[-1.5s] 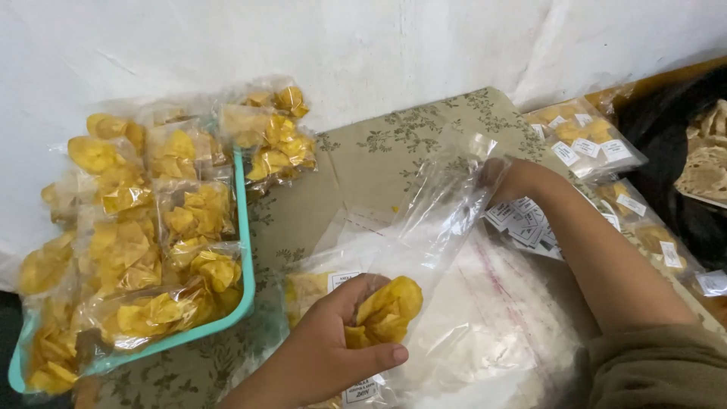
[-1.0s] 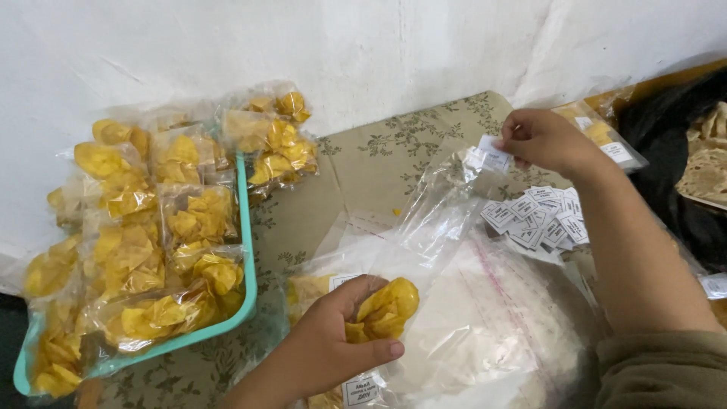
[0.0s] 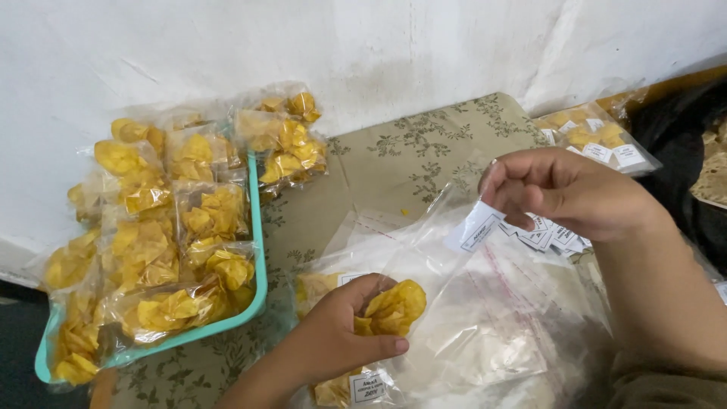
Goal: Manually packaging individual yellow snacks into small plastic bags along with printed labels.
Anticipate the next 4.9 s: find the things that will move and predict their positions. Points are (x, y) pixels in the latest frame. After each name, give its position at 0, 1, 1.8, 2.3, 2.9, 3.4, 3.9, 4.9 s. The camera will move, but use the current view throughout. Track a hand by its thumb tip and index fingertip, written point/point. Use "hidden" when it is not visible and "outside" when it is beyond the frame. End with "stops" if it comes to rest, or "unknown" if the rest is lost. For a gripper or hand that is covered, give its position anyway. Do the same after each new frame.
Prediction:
small clear bag of yellow chips: (398, 302) (395, 300) (393, 300) (391, 297) (388, 297) (389, 300) (388, 292) (397, 322)
white printed label: (477, 227) (420, 269) (413, 275) (406, 271) (400, 284) (400, 279) (393, 270) (399, 314)
left hand: (406, 341)/(401, 287) (403, 334)/(398, 289) (401, 330)/(399, 300) (401, 320)/(396, 300) (401, 316)/(406, 290) (396, 294)/(403, 294) (392, 296)/(396, 264) (396, 299)/(401, 297)
right hand: (526, 199)/(486, 208) (445, 243)/(436, 255) (424, 257)/(421, 259) (413, 258)/(414, 253) (411, 267)/(408, 259) (428, 254)/(425, 242) (444, 232)/(427, 199) (407, 300)/(401, 287)

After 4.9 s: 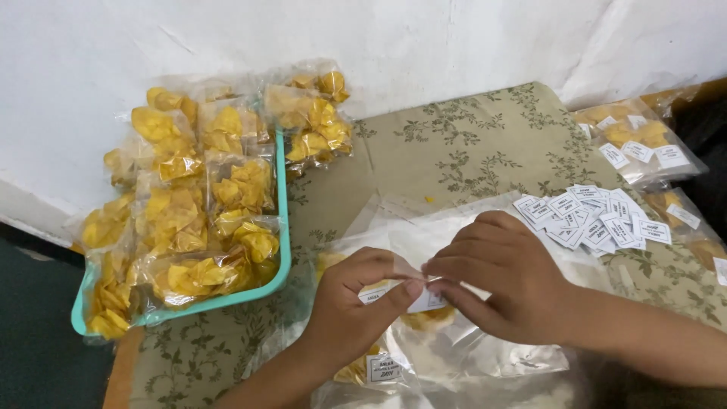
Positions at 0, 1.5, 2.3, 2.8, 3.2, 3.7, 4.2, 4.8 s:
small clear bag of yellow chips: (420, 307) (604, 313) (541, 236) (541, 277) (471, 281) (471, 226) (433, 260) (430, 249)
white printed label: (423, 299) (634, 302) (571, 227) (558, 254) (496, 268) (502, 219) (455, 262) (453, 251)
large clear plastic bag: (452, 324) (462, 308) (459, 306) (460, 300) (463, 302) (450, 289) stops
left hand: (420, 283)/(425, 282) (454, 337)/(448, 329) (455, 334)/(454, 331) (454, 328)/(453, 325) (457, 330)/(460, 334) (460, 327)/(456, 330) (471, 337)/(463, 332) (434, 302)/(424, 262)
right hand: (432, 285)/(427, 271) (620, 296)/(612, 305) (556, 226)/(549, 230) (555, 259)/(537, 262) (483, 262)/(483, 274) (497, 219)/(483, 229) (466, 257)/(443, 253) (462, 242)/(473, 248)

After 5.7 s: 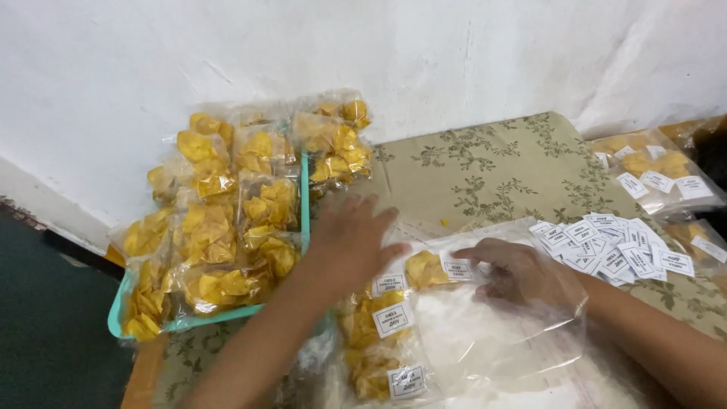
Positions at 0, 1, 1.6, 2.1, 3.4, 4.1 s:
small clear bag of yellow chips: (434, 269) (450, 269) stops
small clear bag of yellow chips: (326, 133) (439, 400) (507, 376) (480, 332) (428, 255) (407, 257)
left hand: (405, 246)/(396, 215) (376, 306)/(419, 310) (506, 407)/(524, 386) (492, 366)/(484, 341) (390, 272)/(409, 227) (401, 292)/(389, 238)
right hand: (480, 295)/(459, 254) (541, 320)/(500, 222) (546, 280)/(536, 271) (564, 228)/(562, 219) (587, 225)/(582, 212) (613, 214)/(588, 212)

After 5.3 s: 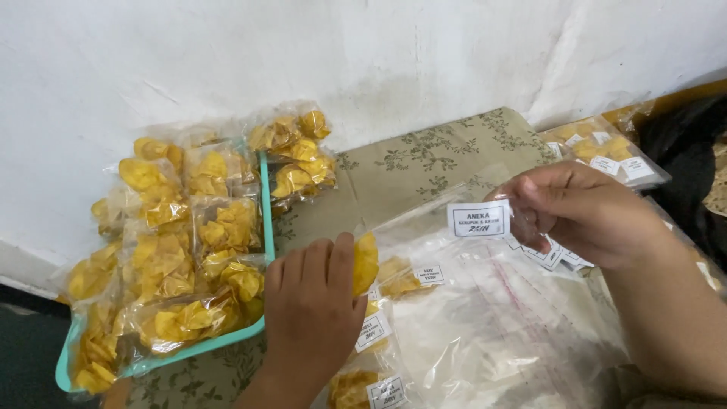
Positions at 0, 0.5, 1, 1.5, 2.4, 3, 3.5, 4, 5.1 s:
small clear bag of yellow chips: (369, 261) (380, 260) (379, 257) (387, 261) (392, 267) (389, 268) (384, 271) (388, 273) (388, 286)
white printed label: (478, 219) (431, 256) (413, 260) (421, 252) (425, 248) (418, 252) (402, 264) (398, 260) (392, 292)
left hand: (354, 286)/(348, 242) (343, 265)/(355, 240) (348, 254)/(356, 236) (385, 288)/(372, 242) (392, 292)/(381, 247) (388, 292)/(380, 248) (388, 286)/(380, 248) (395, 281)/(389, 253) (365, 264)/(382, 266)
right hand: (523, 189)/(499, 222) (459, 251)/(449, 248) (444, 266)/(419, 241) (442, 245)/(426, 231) (446, 248)/(438, 228) (440, 251)/(438, 239) (448, 250)/(433, 233) (468, 227)/(453, 196) (471, 218)/(490, 159)

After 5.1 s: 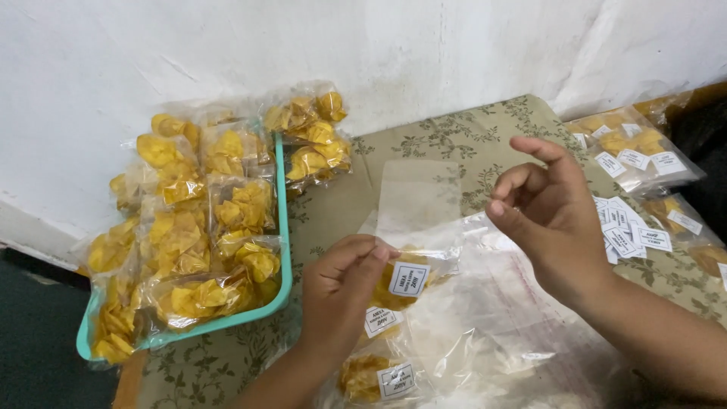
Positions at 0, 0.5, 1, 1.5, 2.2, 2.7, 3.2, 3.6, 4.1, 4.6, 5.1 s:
small clear bag of yellow chips: (403, 273) (439, 302) (615, 186) (597, 259) (568, 249) (500, 284) (482, 297) (450, 299) (441, 305) stops
white printed label: (408, 279) (455, 298) (648, 174) (611, 244) (587, 234) (521, 271) (502, 282) (462, 301) (463, 296) stops
left hand: (381, 250)/(398, 252) (422, 278)/(426, 259) (462, 340)/(434, 332) (444, 327)/(433, 343) (444, 329)/(439, 333) (445, 329)/(436, 342) (435, 328)/(435, 343) (453, 328)/(442, 316) (415, 276)/(410, 247) (426, 294)/(416, 248) (408, 275)/(393, 257)
right hand: (494, 207)/(518, 144) (446, 285)/(421, 277) (657, 141)/(650, 147) (607, 222)/(608, 232) (592, 216)/(586, 220) (516, 255)/(511, 262) (511, 268)/(495, 269) (474, 296)/(446, 275) (467, 290)/(458, 260) (520, 296)/(496, 282) (505, 163)/(489, 167)

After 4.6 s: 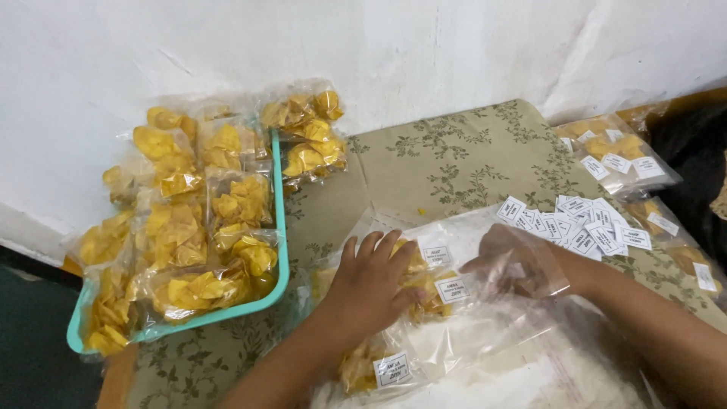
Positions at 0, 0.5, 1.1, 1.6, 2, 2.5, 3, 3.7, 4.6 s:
small clear bag of yellow chips: (314, 157) (314, 157) (311, 158) (357, 164) (429, 223) (408, 258) (442, 284) (427, 271) (422, 267)
left hand: (422, 289)/(412, 245) (406, 269)/(391, 252) (421, 289)/(407, 270) (414, 272)/(401, 269) (407, 264)/(415, 248) (420, 291)/(405, 259) (453, 313)/(419, 270) (436, 290)/(425, 276) (426, 287)/(400, 292)
right hand: (511, 292)/(488, 278) (499, 162)/(484, 167) (331, 153)/(344, 153) (397, 149)/(395, 148) (479, 252)/(487, 244) (509, 259)/(457, 257) (513, 201)/(514, 207) (527, 180)/(524, 172) (518, 207)/(514, 201)

